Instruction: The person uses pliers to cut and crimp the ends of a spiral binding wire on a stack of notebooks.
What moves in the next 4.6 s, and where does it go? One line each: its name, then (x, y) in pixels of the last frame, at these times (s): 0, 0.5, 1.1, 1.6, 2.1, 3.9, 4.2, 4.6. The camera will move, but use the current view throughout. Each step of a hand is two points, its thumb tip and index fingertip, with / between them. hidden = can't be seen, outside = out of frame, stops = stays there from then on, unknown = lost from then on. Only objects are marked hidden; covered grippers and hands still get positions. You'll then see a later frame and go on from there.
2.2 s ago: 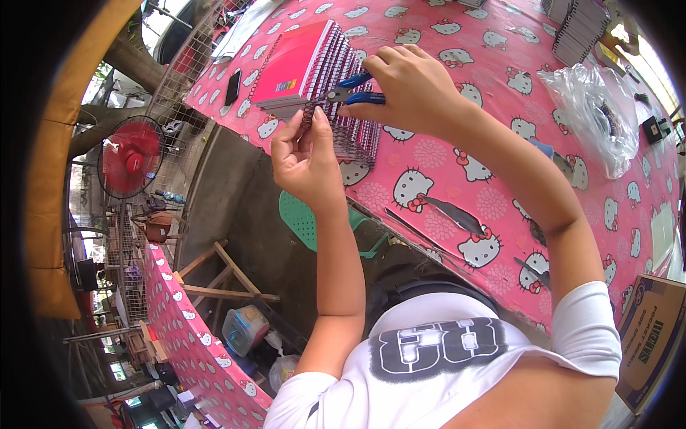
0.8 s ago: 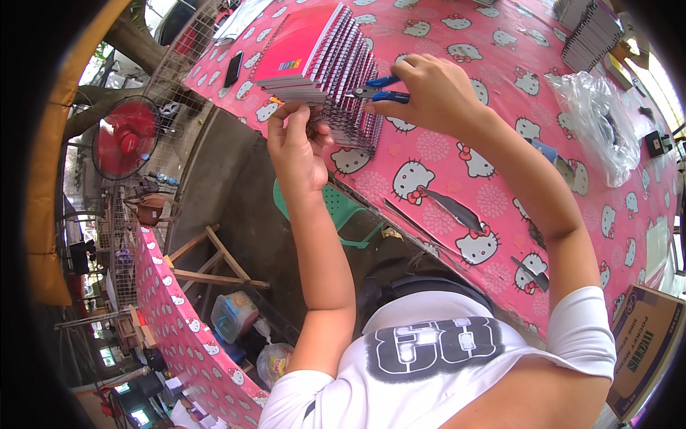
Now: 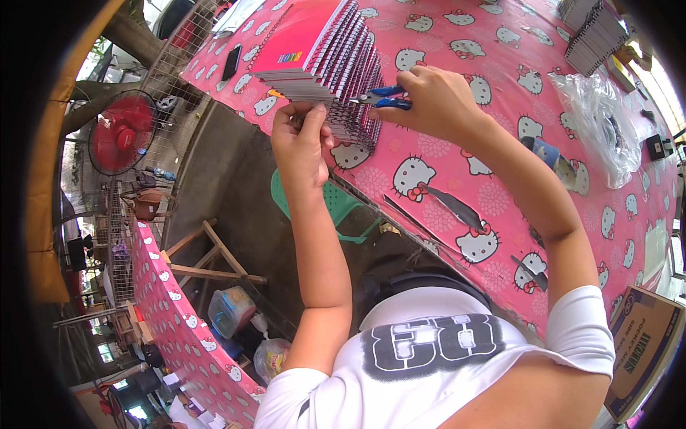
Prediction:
blue-handled pliers: (381, 98) (384, 97) (374, 104) (381, 113) (386, 114) (389, 120) (397, 125) (398, 127)
bunch of black wire offcuts: (300, 120) (313, 122) (321, 124) (319, 128) (318, 132) (342, 140) stops
left hand: (322, 103)/(308, 102) (336, 105)/(324, 107) (346, 112)/(326, 108) (343, 115)/(322, 114) (342, 120)/(320, 117) (364, 132)/(341, 127) (361, 136)/(336, 130) (359, 138)/(338, 134)
right hand: (372, 114)/(408, 93) (375, 114)/(409, 87) (377, 130)/(407, 107) (379, 132)/(411, 117) (384, 133)/(415, 117) (386, 130)/(405, 111) (395, 138)/(415, 120) (394, 142)/(409, 121)

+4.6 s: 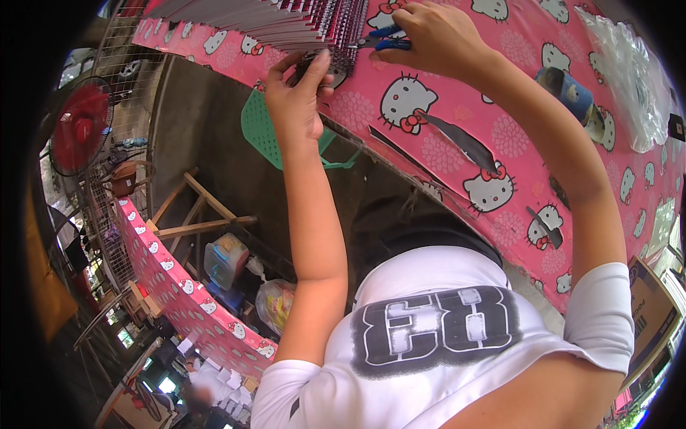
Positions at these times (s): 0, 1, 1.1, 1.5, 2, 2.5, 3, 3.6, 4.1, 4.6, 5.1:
blue-handled pliers: (383, 40) (366, 49) (370, 52) (366, 52) (375, 54) (385, 50) (379, 54) (480, 97) (446, 112) (465, 104) outside
bunch of black wire offcuts: (305, 69) (321, 71) (321, 73) (321, 73) (322, 76) (319, 79) (321, 78) (399, 92) (644, 71) hidden hidden
left hand: (328, 58)/(301, 57) (340, 61)/(312, 58) (337, 62)/(308, 59) (337, 64)/(314, 61) (339, 68)/(315, 66) (343, 72)/(313, 70) (344, 72)/(320, 71) (411, 65)/(411, 59) unknown
right hand: (378, 59)/(398, 32) (375, 63)/(395, 46) (378, 65)/(398, 48) (378, 68)/(397, 50) (385, 71)/(404, 56) (386, 65)/(407, 49) (383, 66)/(402, 43) (501, 73)/(459, 102) (459, 70)/(425, 102) (480, 80)/(445, 101) (334, 4)/outside

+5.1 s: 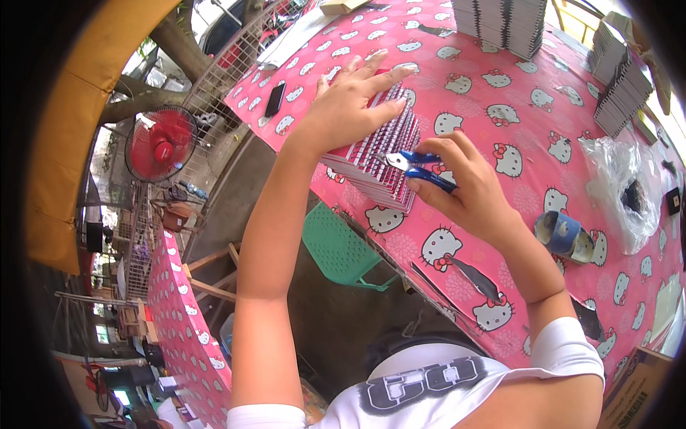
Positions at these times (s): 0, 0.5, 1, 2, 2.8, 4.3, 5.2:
blue-handled pliers: (417, 167) (397, 178) (401, 178) (414, 175) (414, 177) (409, 182) (414, 190)
left hand: (397, 102)/(405, 67) (392, 115)/(410, 74) (382, 125)/(407, 72) (415, 134)/(414, 120) (394, 138)/(381, 147) (358, 165)/(381, 163) (359, 169)/(391, 161)
right hand: (412, 188)/(422, 153) (404, 179)/(401, 184) (402, 176)/(405, 176) (416, 194)/(423, 156) (414, 195)/(421, 159) (408, 199)/(418, 165) (407, 186)/(417, 185)

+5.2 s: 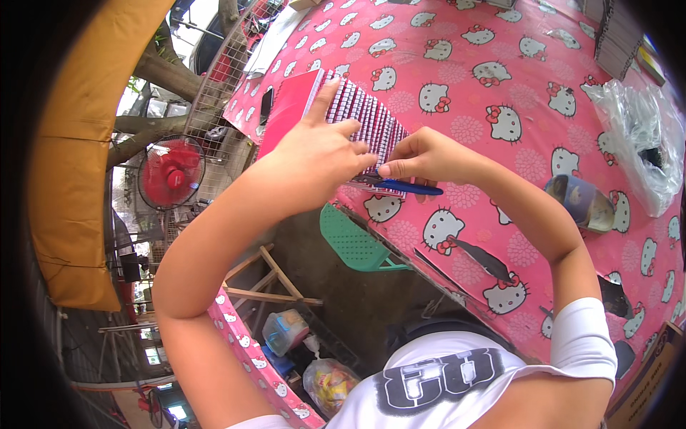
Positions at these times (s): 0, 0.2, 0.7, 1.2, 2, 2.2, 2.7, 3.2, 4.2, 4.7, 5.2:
blue-handled pliers: (392, 182) (399, 176) (386, 178) (402, 183) (401, 191) (405, 181) (406, 184) (409, 193) (403, 186) (404, 186) (410, 185)
left hand: (331, 174)/(363, 157) (339, 167)/(368, 151) (343, 168)/(373, 153) (342, 172)/(371, 156) (351, 181)/(369, 167) (356, 179)/(370, 167) (358, 179)/(373, 170) (352, 183)/(372, 171) (359, 179)/(379, 166) (357, 180)/(379, 166) (359, 181)/(388, 163)
right hand: (380, 182)/(398, 175) (398, 196)/(399, 160) (389, 184)/(405, 176) (392, 180)/(401, 176) (393, 188)/(407, 186) (404, 199)/(410, 167) (400, 200)/(409, 176) (398, 189)/(412, 188) (406, 202)/(406, 172) (405, 198)/(410, 180) (418, 195)/(414, 169)

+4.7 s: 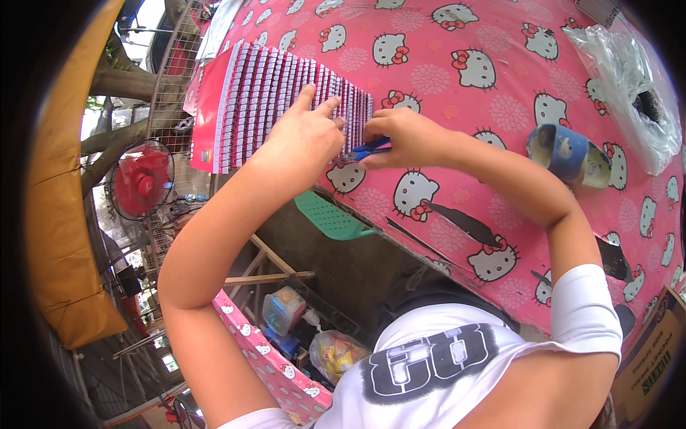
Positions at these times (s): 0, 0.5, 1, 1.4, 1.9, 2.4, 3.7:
blue-handled pliers: (364, 151) (371, 149) (379, 158) (369, 151) (377, 148) (372, 155) (386, 158)
left hand: (309, 154)/(332, 133) (311, 154)/(343, 128) (314, 158)/(349, 131) (314, 153)/(344, 129) (320, 150)/(347, 132) (322, 150)/(343, 134) (325, 156)/(355, 134)
right hand: (366, 165)/(370, 143) (382, 159)/(372, 130) (367, 157)/(383, 150) (379, 162)/(373, 135) (383, 166)/(382, 137) (381, 164)/(376, 140) (374, 164)/(380, 149)

